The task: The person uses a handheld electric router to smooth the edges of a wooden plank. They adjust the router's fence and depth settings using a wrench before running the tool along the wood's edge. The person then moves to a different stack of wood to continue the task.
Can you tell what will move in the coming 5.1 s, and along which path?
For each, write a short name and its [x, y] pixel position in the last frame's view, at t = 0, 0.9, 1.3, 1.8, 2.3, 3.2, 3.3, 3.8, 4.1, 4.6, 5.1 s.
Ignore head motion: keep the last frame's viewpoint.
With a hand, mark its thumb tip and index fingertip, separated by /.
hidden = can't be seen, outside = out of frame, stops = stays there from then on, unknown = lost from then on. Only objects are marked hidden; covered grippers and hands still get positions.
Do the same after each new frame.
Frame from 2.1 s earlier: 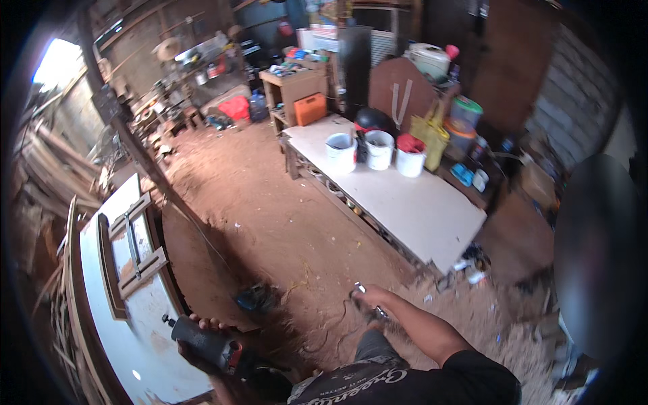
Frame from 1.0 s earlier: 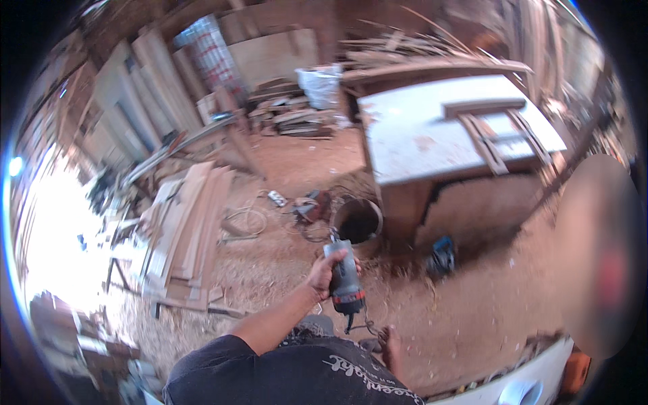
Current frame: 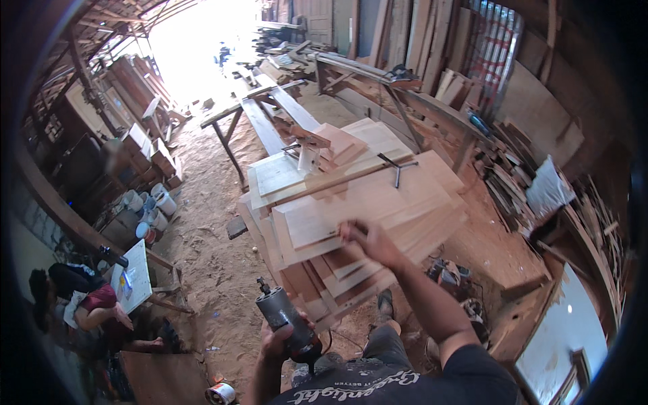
grey electric trim router: [288, 324] [362, 230] [380, 214] [390, 229] [395, 246] [375, 224] [379, 225] [379, 224] [391, 229] [372, 231] [385, 233]
clear router base with wooden fence: [309, 147] [321, 119] [347, 126] [365, 147] [375, 200] [353, 193] [356, 192] [354, 186] [366, 196] [330, 194] [356, 200]
left hand: [291, 327]/[293, 303] [374, 228]/[353, 214] [384, 214]/[380, 197] [392, 233]/[392, 213] [388, 237]/[398, 221] [399, 236]/[382, 201] [403, 238]/[387, 202] [398, 230]/[382, 200] [407, 239]/[394, 203] [379, 238]/[362, 209] [407, 237]/[392, 207]
right hand: [344, 231]/[341, 229] [327, 114]/[315, 97] [348, 128]/[329, 102] [359, 130]/[346, 120] [369, 153]/[361, 159] [380, 274]/[378, 211] [381, 275]/[380, 206] [395, 228]/[398, 176] [395, 222]/[392, 189] [391, 259]/[390, 207] [387, 281]/[389, 227]

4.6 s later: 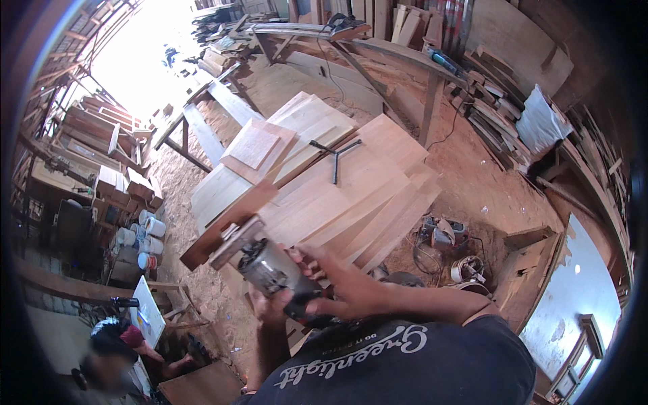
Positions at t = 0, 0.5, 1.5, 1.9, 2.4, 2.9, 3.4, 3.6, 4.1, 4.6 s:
grey electric trim router: [281, 280] [302, 275] [313, 275] [310, 275] [308, 274] [298, 271] [283, 268] [282, 267] [291, 273] [293, 273]
clear router base with wooden fence: [239, 238] [271, 230] [285, 230] [282, 229] [278, 228] [266, 227] [248, 224] [247, 225] [259, 233] [261, 232]
left hand: [287, 292]/[277, 246] [319, 286]/[304, 242] [328, 287]/[313, 249] [325, 288]/[310, 247] [319, 286]/[309, 251] [307, 285]/[301, 250] [290, 272]/[282, 239] [293, 271]/[284, 244] [305, 280]/[293, 249] [310, 281]/[292, 248]
right hand: [307, 310]/[300, 245] [315, 324]/[315, 255] [327, 322]/[325, 253] [326, 322]/[322, 256] [326, 320]/[321, 263] [319, 321]/[311, 259] [303, 317]/[304, 254] [300, 316]/[302, 253] [308, 320]/[305, 250] [308, 319]/[305, 254]

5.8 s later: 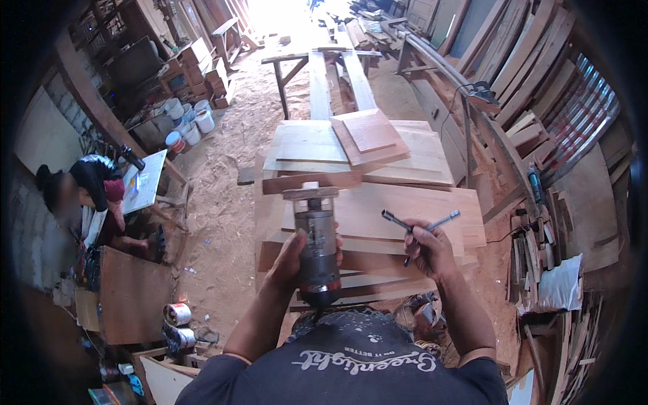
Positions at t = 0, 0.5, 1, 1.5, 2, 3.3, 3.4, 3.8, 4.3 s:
grey electric trim router: [317, 253] [337, 264] [336, 263] [337, 263] [334, 260] [334, 267] [331, 270] [317, 267] [323, 263]
clear router base with wooden fence: [312, 192] [346, 196] [354, 199] [355, 195] [348, 193] [367, 223] [364, 229] [313, 218] [327, 204]
black Y-shaped socket wrench: [417, 231] [412, 262] [405, 274] [410, 267] [416, 258] [395, 298] [394, 302] [422, 246] [384, 267]
left hand: [297, 229]/[335, 225] [324, 228]/[361, 235] [331, 237]/[357, 236] [329, 223]/[364, 238] [326, 228]/[356, 231] [341, 273]/[361, 241] [336, 277]/[358, 245] [302, 261]/[339, 244] [318, 241]/[343, 236]
right hand: [415, 231]/[404, 222] [405, 268]/[389, 253] [400, 274]/[389, 258] [405, 268]/[388, 254] [406, 261]/[392, 247] [385, 290]/[372, 286] [384, 293]/[370, 290] [411, 248]/[405, 242] [373, 271]/[362, 261]

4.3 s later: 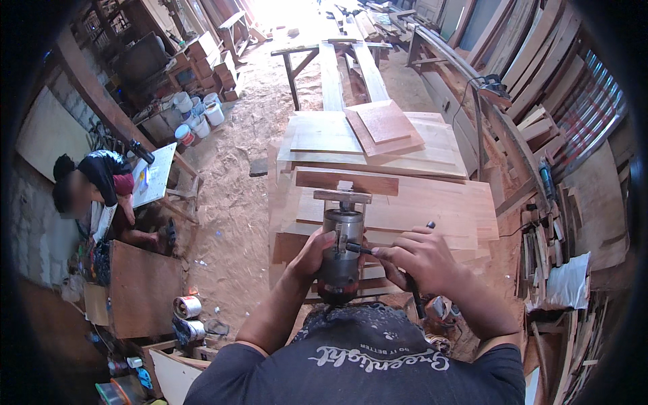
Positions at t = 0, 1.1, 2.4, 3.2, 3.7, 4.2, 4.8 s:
grey electric trim router: [340, 255] [319, 268] [369, 312] [327, 301] [323, 297] [331, 300] [331, 305]
clear router base with wooden fence: [344, 194] [330, 226] [395, 296] [338, 276] [340, 267] [355, 281] [354, 289]
black Y-shaped socket wrench: [403, 259] [433, 196] [443, 227] [428, 196] stops
left hand: [336, 232]/[359, 227] [327, 282]/[341, 235] [366, 333]/[388, 274] [313, 313]/[338, 276] [300, 298]/[348, 240] [310, 306]/[373, 256] [314, 309]/[370, 265]
right hand: [390, 263]/[380, 253] [432, 202]/[430, 202] [425, 231]/[431, 239] [428, 202]/[422, 189] [387, 257]/[371, 236] [403, 263]/[397, 244] [400, 261]/[402, 257]

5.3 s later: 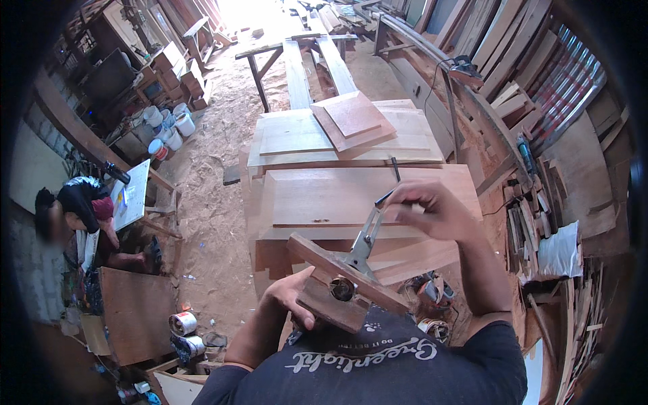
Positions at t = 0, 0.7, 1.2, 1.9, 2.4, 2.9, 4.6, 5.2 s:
grey electric trim router: [324, 312] [333, 318] [331, 314] [337, 310] [336, 309] [329, 286] [320, 291] [305, 293]
clear router base with wooden fence: [342, 288] [352, 296] [349, 292] [357, 288] [366, 288] [350, 257] [317, 251] [284, 248]
black Y-shaped socket wrench: [398, 182] [398, 182] [404, 187] [423, 191] [421, 222] [406, 205] [421, 187] [385, 136]
left hand: [304, 325]/[342, 276] [316, 334]/[351, 284] [313, 331]/[344, 279] [325, 328]/[351, 280] [332, 327]/[360, 278] [303, 297]/[360, 236] [327, 296]/[327, 260] [303, 292]/[310, 259]
right hand: [392, 215]/[386, 208] [394, 218]/[390, 212] [413, 190]/[402, 177] [415, 195]/[420, 201] [425, 227]/[422, 222] [396, 245]/[378, 218] [421, 191]/[425, 169] [370, 177]/[373, 174]

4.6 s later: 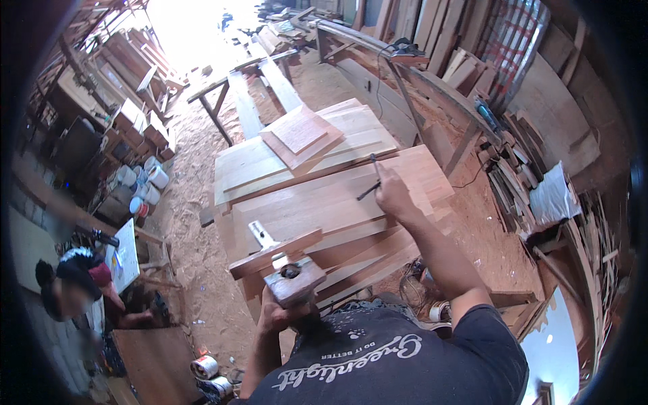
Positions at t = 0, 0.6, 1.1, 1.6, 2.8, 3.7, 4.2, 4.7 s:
grey electric trim router: [301, 306] [286, 310] [406, 305] [521, 305] [534, 187] [463, 137] stops
clear router base with wooden fence: [288, 269] [255, 274] [384, 253] [515, 265] [498, 171] [449, 168] stops
black Y-shaped socket wrench: [379, 180] [330, 143] stops
left hand: [307, 309]/[301, 275] [282, 310]/[283, 278] [394, 324]/[403, 279] [432, 324]/[448, 282] [447, 211]/[455, 179] [421, 211]/[425, 171] [425, 207]/[422, 163] [447, 171]/[439, 162]
right hand: [380, 184]/[377, 162] [322, 186]/[324, 182] [364, 339]/[361, 314] [525, 318]/[525, 276] [523, 191]/[528, 172] [456, 146]/[455, 130] [453, 151]/[452, 132] [455, 152]/[451, 135]

